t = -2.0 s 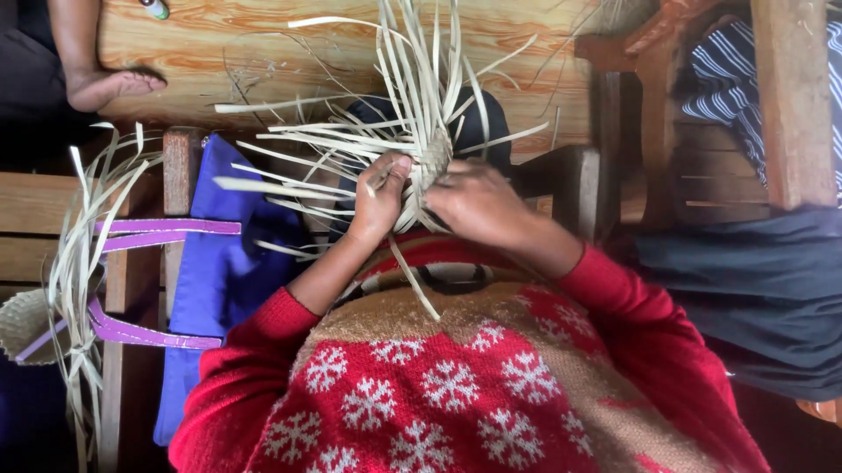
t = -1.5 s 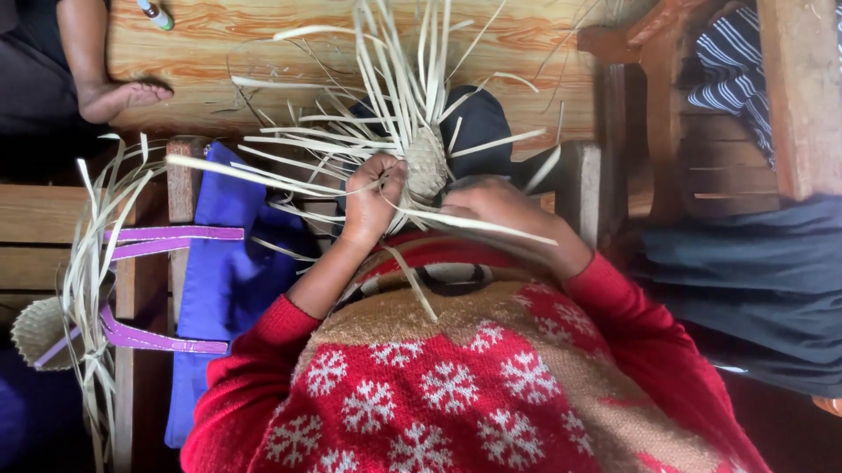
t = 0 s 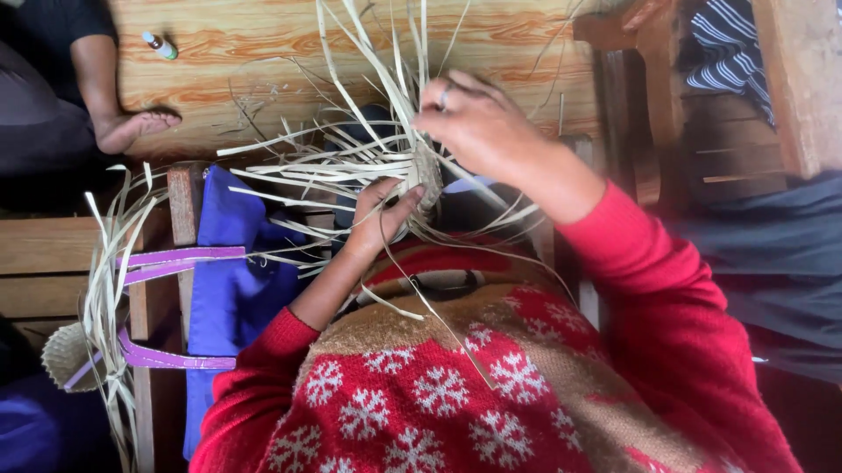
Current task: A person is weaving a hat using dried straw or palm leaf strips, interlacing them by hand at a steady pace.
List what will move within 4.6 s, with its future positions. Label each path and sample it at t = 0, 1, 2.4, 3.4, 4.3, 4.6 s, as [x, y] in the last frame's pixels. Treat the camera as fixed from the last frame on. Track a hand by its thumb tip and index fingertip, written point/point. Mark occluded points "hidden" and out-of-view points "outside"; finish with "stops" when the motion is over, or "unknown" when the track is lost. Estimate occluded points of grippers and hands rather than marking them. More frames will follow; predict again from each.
partly woven straw hat with loose strips: [420, 176] [420, 175] [411, 174] [409, 183] [405, 184] [399, 182]
left hand: [421, 190]/[426, 184] [430, 199]/[425, 183] [427, 191]/[416, 180] [407, 210]/[410, 206] [410, 205]/[408, 210] [408, 200]/[405, 198]
right hand: [439, 131]/[418, 131] [431, 148]/[426, 153] [453, 163]/[454, 169] [440, 141]/[404, 126] [437, 147]/[405, 120] [428, 197]/[427, 178]

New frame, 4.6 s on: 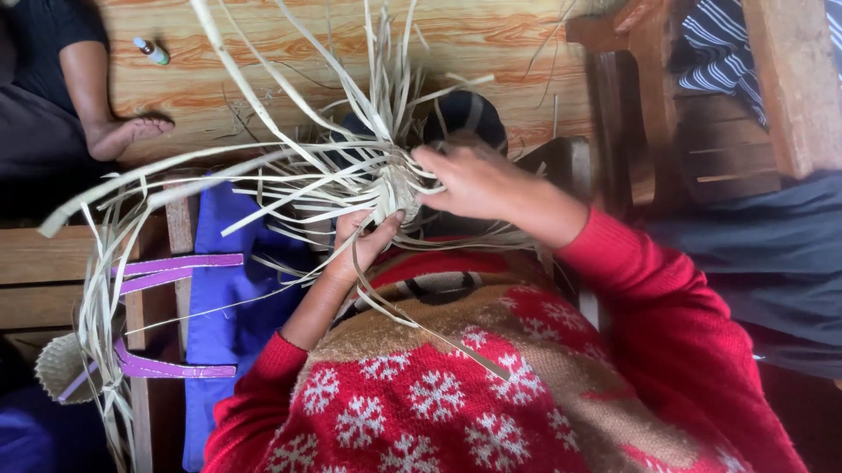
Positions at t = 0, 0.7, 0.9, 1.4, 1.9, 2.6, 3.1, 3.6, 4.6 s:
partly woven straw hat with loose strips: [396, 185] [392, 179] [388, 176] [391, 178] [378, 179] [383, 177] [399, 189] [395, 193] [394, 201]
left hand: [405, 203]/[403, 201] [291, 194]/[321, 241] [351, 241]/[361, 226] [401, 120]/[376, 129] [317, 104]/[322, 91] [368, 130]/[351, 149] [390, 173]/[384, 161] [400, 204]/[383, 191] [370, 177]/[363, 167]
right hand: [425, 200]/[424, 181] [397, 247]/[420, 240] [392, 250]/[413, 244] [392, 243]/[411, 240] [393, 244]/[408, 240] [398, 245]/[407, 240] [478, 232]/[445, 214] [412, 159]/[406, 155] [440, 225]/[430, 214]

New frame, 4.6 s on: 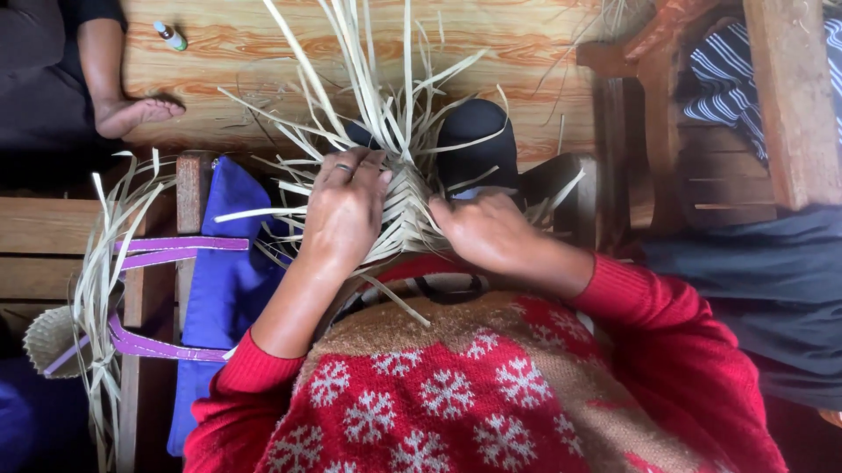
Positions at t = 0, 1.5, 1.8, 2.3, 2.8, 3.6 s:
partly woven straw hat with loose strips: [408, 197] [408, 201] [407, 202] [408, 198] [405, 198] [416, 227]
left hand: [388, 170]/[382, 161] [414, 189]/[413, 135] [397, 158]/[406, 151] [401, 192]/[402, 204] [400, 196]/[398, 208] [401, 260]/[405, 242]
right hand: [451, 224]/[440, 213] [450, 231]/[438, 217] [448, 231]/[434, 213] [433, 155]/[412, 149] [412, 151]/[408, 152] [448, 236]/[437, 223]

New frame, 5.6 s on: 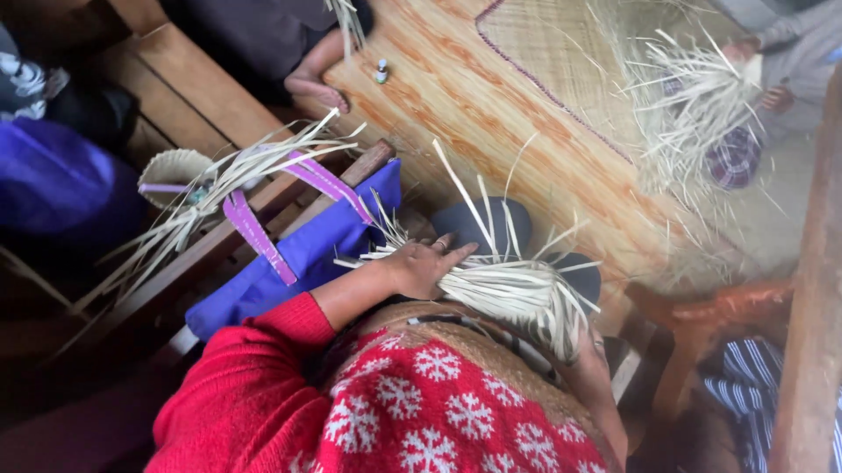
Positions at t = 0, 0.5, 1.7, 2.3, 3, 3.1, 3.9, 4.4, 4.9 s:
partly woven straw hat with loose strips: [533, 289] [533, 292] [532, 284] [547, 275] [550, 257] [551, 259] [554, 265] [550, 273] [549, 272]
left hand: [441, 295]/[478, 247] [433, 276]/[466, 253] [411, 266]/[449, 243] [437, 208]/[467, 209] [524, 257]/[533, 249] [526, 259]/[531, 252] [520, 272]/[525, 276] [539, 302]/[546, 298] [545, 310]/[548, 318]
right hand: [587, 318]/[551, 304] [557, 332]/[531, 323] [544, 332]/[550, 318] [550, 330]/[548, 303] [597, 298]/[604, 275] [595, 296]/[608, 271] [558, 312]/[555, 294] [550, 315]/[560, 298] [550, 311]/[563, 290]

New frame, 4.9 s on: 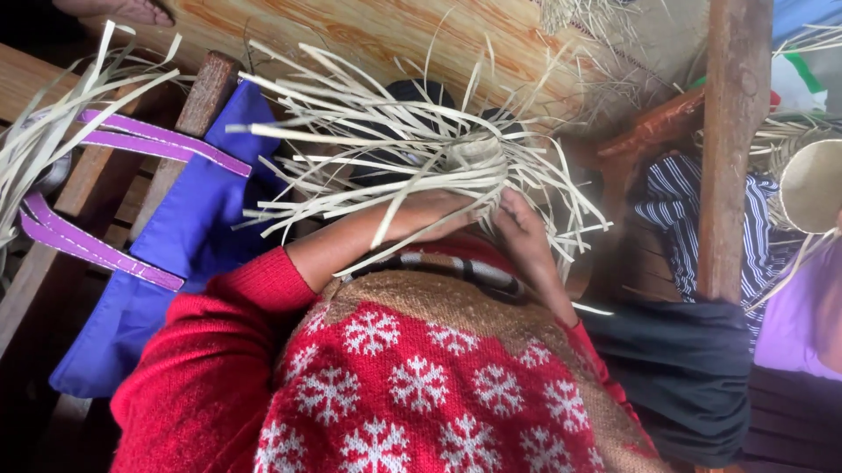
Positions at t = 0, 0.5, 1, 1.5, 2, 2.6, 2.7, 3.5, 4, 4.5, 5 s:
left hand: [480, 210]/[486, 215] [437, 179]/[449, 173] [451, 143]/[472, 128] [474, 154]/[482, 144] [456, 149]/[459, 144] [453, 170]/[457, 170] [455, 174]/[459, 175] [448, 194]/[461, 183] [447, 147]/[454, 133] [447, 186]/[462, 176] [475, 181]/[479, 176]
right hand: [486, 209]/[494, 179] [502, 211]/[507, 178] [518, 208]/[514, 195] [517, 175]/[515, 151] [497, 179]/[493, 163] [487, 170]/[483, 162] [481, 171]/[479, 164] [480, 180]/[476, 181] [516, 175]/[514, 167] [476, 204]/[473, 200] [473, 206]/[478, 201]

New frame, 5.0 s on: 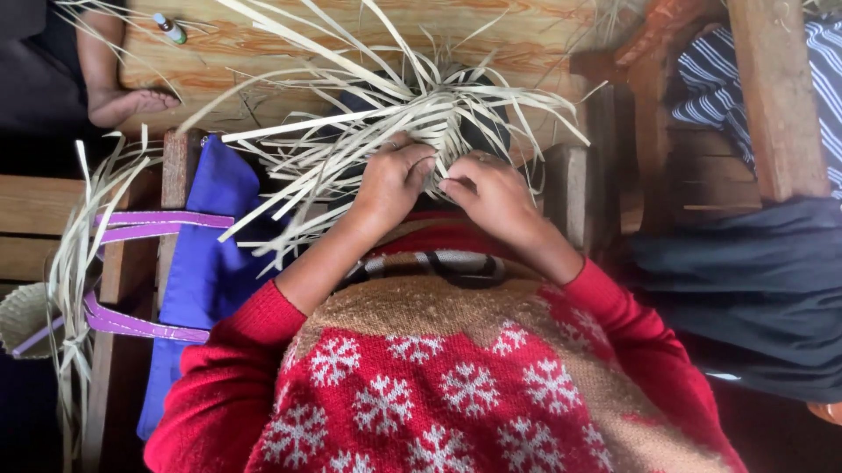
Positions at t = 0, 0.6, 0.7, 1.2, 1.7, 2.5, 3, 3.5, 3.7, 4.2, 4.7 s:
partly woven straw hat with loose strips: [441, 131] [425, 143] [421, 143] [411, 139] [413, 138] [413, 133] [419, 141] [419, 146] [420, 146] [431, 140] [430, 144]
left hand: [437, 161]/[441, 154] [417, 157]/[419, 156] [410, 159]/[408, 153] [407, 147]/[401, 141] [415, 153]/[411, 138] [382, 200]/[373, 205] [413, 150]/[403, 148] [407, 157]/[421, 159] [421, 162]/[429, 166] [426, 174]/[436, 170] [417, 173]/[426, 171]
right hand: [443, 187]/[449, 179] [441, 89]/[418, 77] [423, 136]/[407, 131] [414, 148]/[396, 139] [412, 159]/[416, 149] [387, 163]/[365, 154] [432, 137]/[420, 140] [418, 143]/[420, 153] [414, 152]/[415, 149] [443, 213]/[441, 210] [447, 196]/[440, 193]

